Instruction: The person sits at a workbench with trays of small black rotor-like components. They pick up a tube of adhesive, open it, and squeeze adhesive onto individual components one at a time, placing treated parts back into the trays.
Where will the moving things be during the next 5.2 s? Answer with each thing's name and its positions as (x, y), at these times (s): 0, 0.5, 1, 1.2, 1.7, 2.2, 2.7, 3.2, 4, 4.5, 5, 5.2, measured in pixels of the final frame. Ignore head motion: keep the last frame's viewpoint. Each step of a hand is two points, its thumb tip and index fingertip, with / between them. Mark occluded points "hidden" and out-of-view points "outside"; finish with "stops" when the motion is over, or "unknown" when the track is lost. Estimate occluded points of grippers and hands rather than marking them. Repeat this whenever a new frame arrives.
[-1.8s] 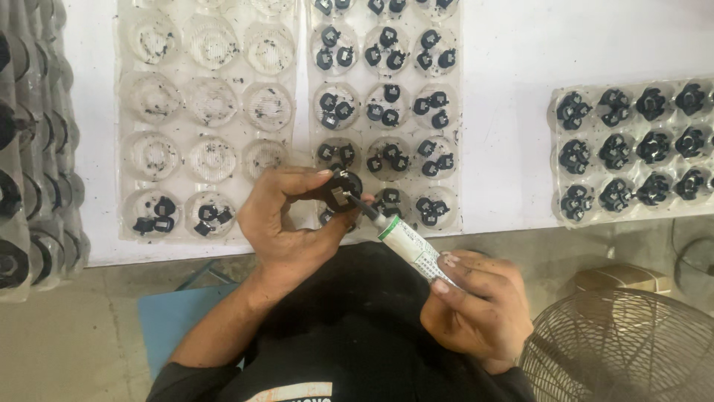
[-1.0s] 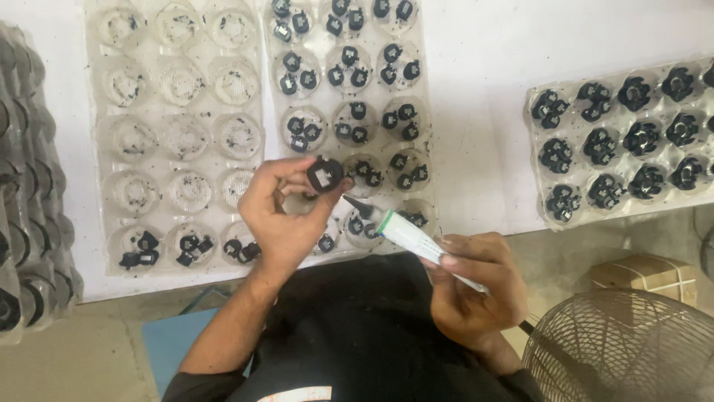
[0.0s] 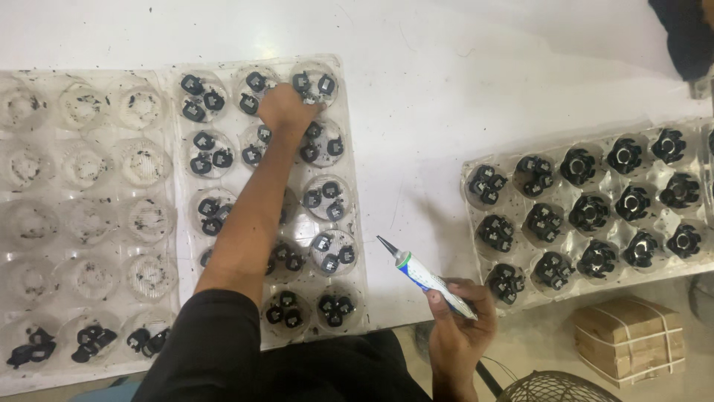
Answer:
white and blue adhesive tube: (425, 277) (427, 265) (395, 262) (359, 275) (288, 364) outside outside outside outside outside outside outside
small black coil: (283, 102) (268, 91) stops
small black coil: (326, 85) (316, 131) (305, 180) (283, 223) (194, 314) outside outside outside outside outside outside outside
left hand: (324, 107)/(297, 105) (331, 73)/(338, 64) (309, 195)/(293, 173) (288, 244)/(266, 215) (201, 339)/(184, 301) outside outside outside outside/(132, 389) outside/(149, 383) outside/(155, 377) outside/(149, 385)
right hand: (435, 294)/(450, 290) (434, 281)/(447, 267) (400, 274)/(425, 277) (363, 291)/(396, 292) (301, 378)/(337, 398) outside outside outside outside outside outside outside

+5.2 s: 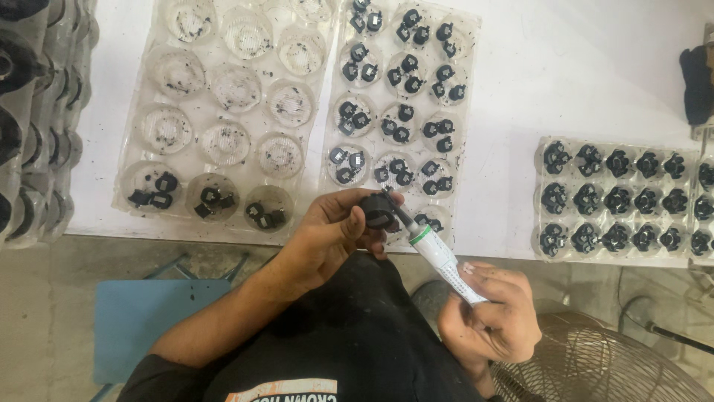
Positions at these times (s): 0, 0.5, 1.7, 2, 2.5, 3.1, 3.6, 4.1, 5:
white and blue adhesive tube: (438, 258) (524, 238) (529, 191) (466, 164) (343, 188) (235, 196) (162, 186) outside outside
small black coil: (377, 210) (384, 107) (457, 38) (457, 38) (457, 38) (457, 38) (457, 38) hidden hidden
left hand: (360, 210)/(391, 201) (387, 120)/(379, 95) (449, 81)/(447, 65) (417, 153)/(415, 140) (327, 188)/(324, 182) (190, 226)/(174, 198) (75, 233)/(64, 216) outside outside
right hand: (459, 276)/(475, 301) (525, 247)/(552, 287) (533, 203)/(560, 216) (477, 169)/(496, 173) (346, 204)/(348, 176) (231, 222)/(232, 199) (161, 211)/(155, 189) outside outside

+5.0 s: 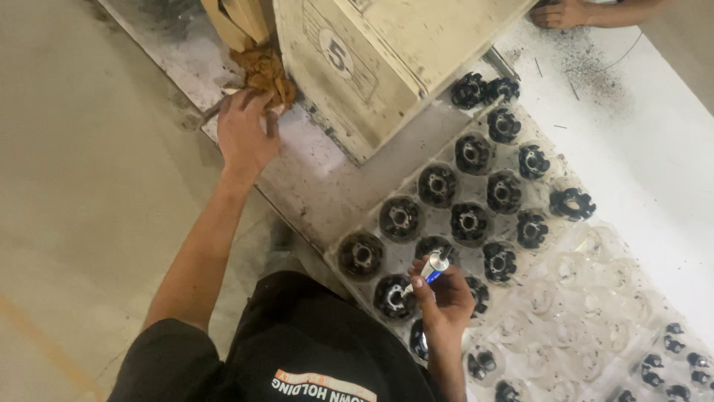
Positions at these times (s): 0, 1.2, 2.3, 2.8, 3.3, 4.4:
white and blue adhesive tube: (432, 269) (279, 137) (286, 127) (293, 145) (283, 151) (281, 159)
stained orange rag: (266, 76) (269, 100) (260, 80) (258, 73) (259, 100) (294, 109)
left hand: (269, 116)/(269, 92) (267, 118)/(265, 116) (253, 87)/(254, 83) (247, 93)/(246, 91) (249, 109)/(242, 100) (277, 108)/(271, 101)
right hand: (417, 279)/(427, 263) (266, 137)/(281, 128) (307, 160)/(316, 151) (325, 160)/(317, 160) (312, 170)/(305, 169) (275, 195)/(282, 189)

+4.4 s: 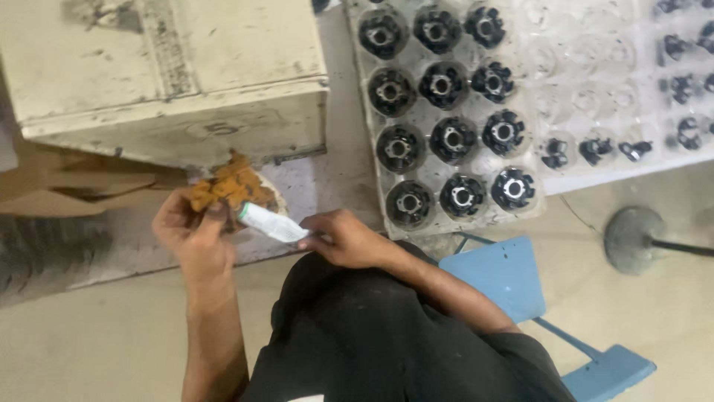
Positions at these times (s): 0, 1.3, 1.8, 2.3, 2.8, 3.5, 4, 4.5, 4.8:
white and blue adhesive tube: (271, 224) (272, 232) (286, 221) (276, 219) (276, 222) (239, 235) (240, 218) (246, 223) (252, 241)
stained orange rag: (231, 188) (236, 199) (252, 186) (239, 187) (238, 189) (220, 182) (204, 180) (219, 179) (238, 182)
left hand: (220, 202)/(211, 205) (225, 203)/(218, 209) (239, 193)/(232, 193) (225, 196)/(218, 195) (223, 197)/(217, 198) (183, 192)/(189, 183) (171, 186)/(174, 175) (184, 184)/(192, 170) (201, 185)/(216, 172)
right hand: (303, 248)/(300, 238) (297, 245)/(294, 254) (304, 238)/(299, 247) (306, 226)/(304, 233) (295, 244)/(297, 247) (293, 262)/(275, 266) (284, 242)/(283, 240) (282, 262)/(270, 255) (291, 267)/(263, 278)

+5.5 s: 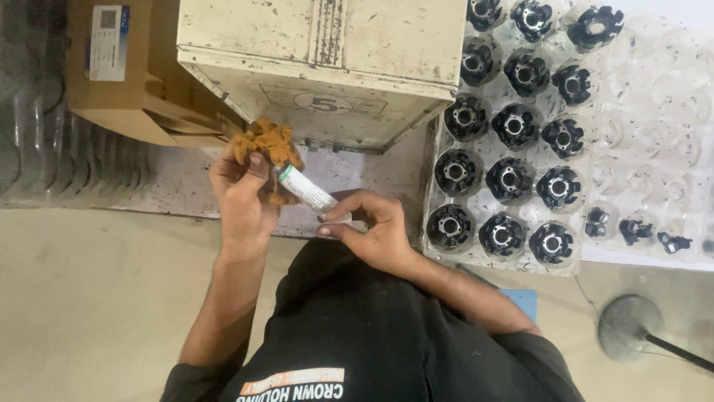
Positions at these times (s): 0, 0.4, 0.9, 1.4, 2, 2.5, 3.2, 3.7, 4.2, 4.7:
white and blue adhesive tube: (308, 192) (322, 188) (342, 181) (351, 181) (403, 195) (500, 214) (531, 225) (560, 232) (580, 247) (583, 242)
stained orange rag: (268, 148) (275, 153) (291, 162) (278, 171) (245, 169) stops
black stator with metal hub: (456, 172) (456, 172) (456, 172) (456, 172) (456, 172) (456, 172) (447, 176) (530, 187) (597, 216) (470, 174)
left hand: (261, 152)/(267, 139) (275, 157)/(270, 159) (289, 166)/(282, 167) (243, 151)/(246, 150) (326, 169)/(308, 136) (428, 175)/(428, 147) (433, 176)/(419, 144) (490, 186)/(471, 177) (494, 192)/(481, 160) (447, 153)/(444, 148)
right hand: (324, 232)/(332, 214) (352, 197)/(339, 185) (352, 192)/(360, 174) (366, 187)/(359, 173) (420, 203)/(404, 188) (521, 228)/(501, 206) (552, 238)/(542, 218) (577, 248)/(568, 223) (599, 263)/(599, 237) (602, 257)/(600, 234)

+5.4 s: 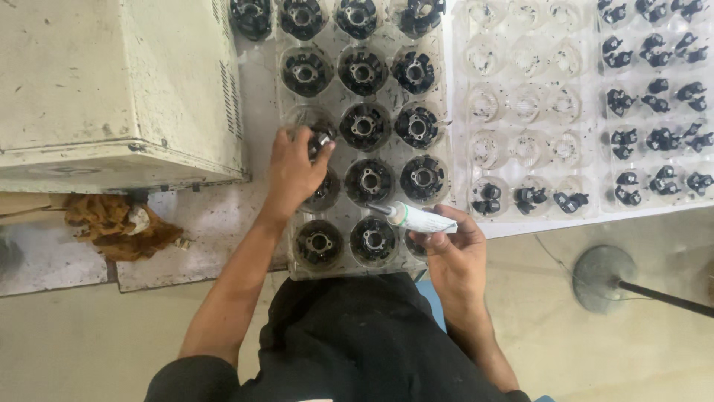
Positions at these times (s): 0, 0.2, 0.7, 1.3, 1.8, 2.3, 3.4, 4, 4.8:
white and blue adhesive tube: (418, 220) (426, 228) (426, 249) (419, 262) (414, 265) (417, 267) (425, 271) (421, 267) (489, 198)
black stator with metal hub: (316, 141) (293, 174) (272, 204) (279, 218) (288, 206) (287, 209) (303, 221) (309, 212) hidden
left hand: (330, 147)/(311, 139) (293, 194)/(276, 153) (244, 230)/(283, 183) (288, 245)/(305, 197) (285, 226)/(307, 191) (282, 228)/(303, 191) (260, 205)/(299, 176) (264, 190)/(309, 170) (332, 124)/(335, 115)
right hand: (439, 234)/(440, 210) (442, 241)/(448, 216) (438, 267)/(460, 247) (435, 270)/(453, 262) (427, 276)/(450, 275) (432, 279)/(451, 278) (441, 287)/(467, 297) (433, 278)/(456, 285) (504, 215)/(504, 195)

